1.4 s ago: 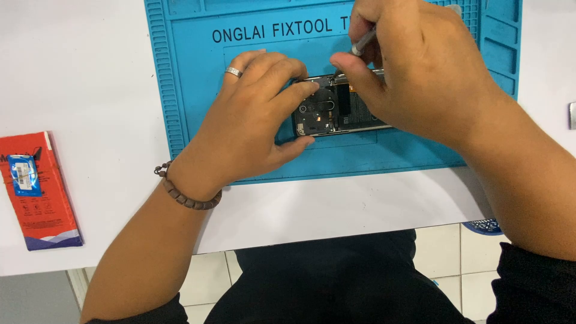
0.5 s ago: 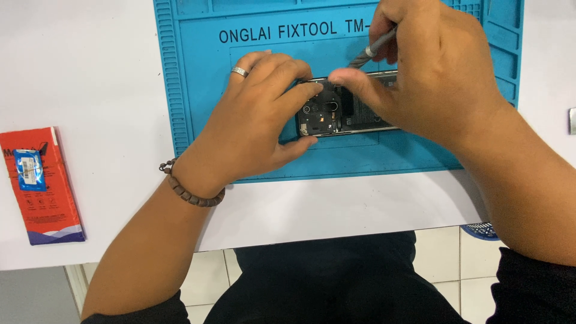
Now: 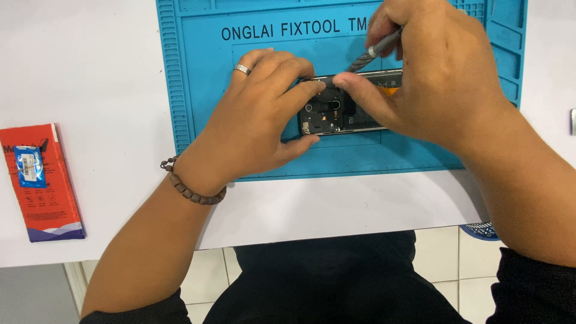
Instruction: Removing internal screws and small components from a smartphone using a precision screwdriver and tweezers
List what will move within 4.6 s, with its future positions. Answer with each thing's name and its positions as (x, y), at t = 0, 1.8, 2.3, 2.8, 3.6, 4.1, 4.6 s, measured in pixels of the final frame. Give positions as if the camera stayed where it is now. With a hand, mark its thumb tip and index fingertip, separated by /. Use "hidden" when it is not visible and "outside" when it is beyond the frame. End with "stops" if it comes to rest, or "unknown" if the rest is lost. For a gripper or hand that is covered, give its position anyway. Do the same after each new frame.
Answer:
gray precision screwdriver: (376, 50) (373, 54) (366, 51) (360, 48) (355, 47) stops
left hand: (317, 140)/(322, 89) (329, 108)/(320, 85) (281, 64)/(276, 74) (282, 71)/(277, 60) (318, 136)/(309, 85) stops
right hand: (345, 80)/(379, 33) (368, 56)/(389, 42) unknown

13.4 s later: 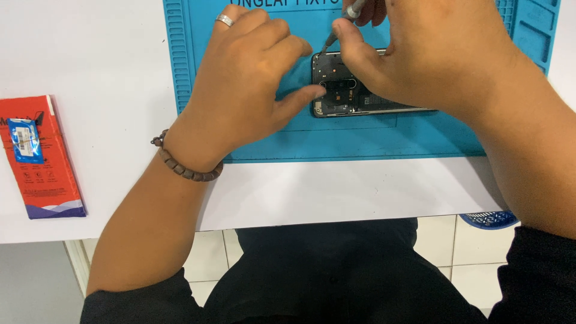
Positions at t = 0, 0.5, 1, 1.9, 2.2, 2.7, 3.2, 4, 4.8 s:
gray precision screwdriver: hidden hidden (348, 28) (341, 41) (342, 39) (351, 32) (352, 33) (346, 38) (347, 45)
left hand: (326, 90)/(302, 59) (278, 31)/(272, 42) (278, 30)/(271, 38) (304, 71)/(302, 84) (303, 69)/(294, 87) (307, 78)/(304, 80) (311, 81)/(308, 79) (314, 89)/(304, 79) (9, 29)/outside

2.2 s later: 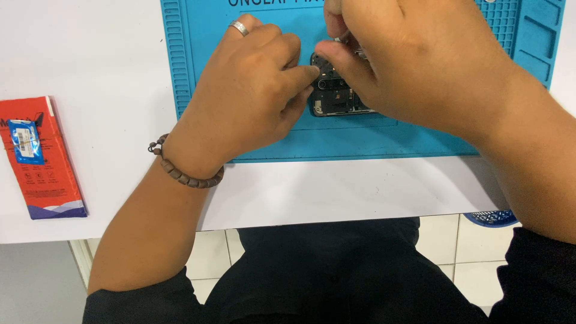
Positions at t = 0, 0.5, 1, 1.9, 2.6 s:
gray precision screwdriver: (339, 39) (348, 31) (349, 32) (343, 37) (344, 44)
left hand: (300, 70)/(291, 88) (304, 78)/(302, 80) (308, 81)/(305, 80) (312, 89)/(302, 79) (5, 33)/outside
right hand: (327, 42)/(357, 33) (324, 38)/(357, 27) (329, 39)/(358, 27) (334, 62)/(347, 25) (326, 53)/(349, 29)

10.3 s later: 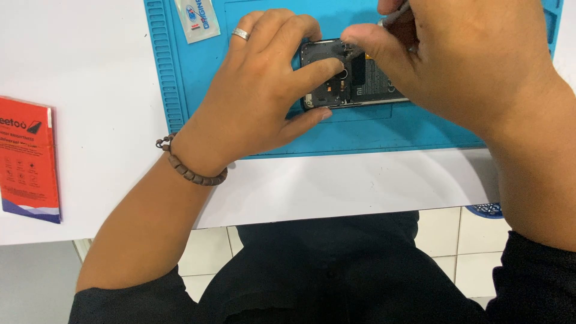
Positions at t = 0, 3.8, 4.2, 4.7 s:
left hand: (329, 111)/(332, 67) (258, 11)/(260, 15) (262, 16)/(269, 12) (320, 103)/(312, 84)

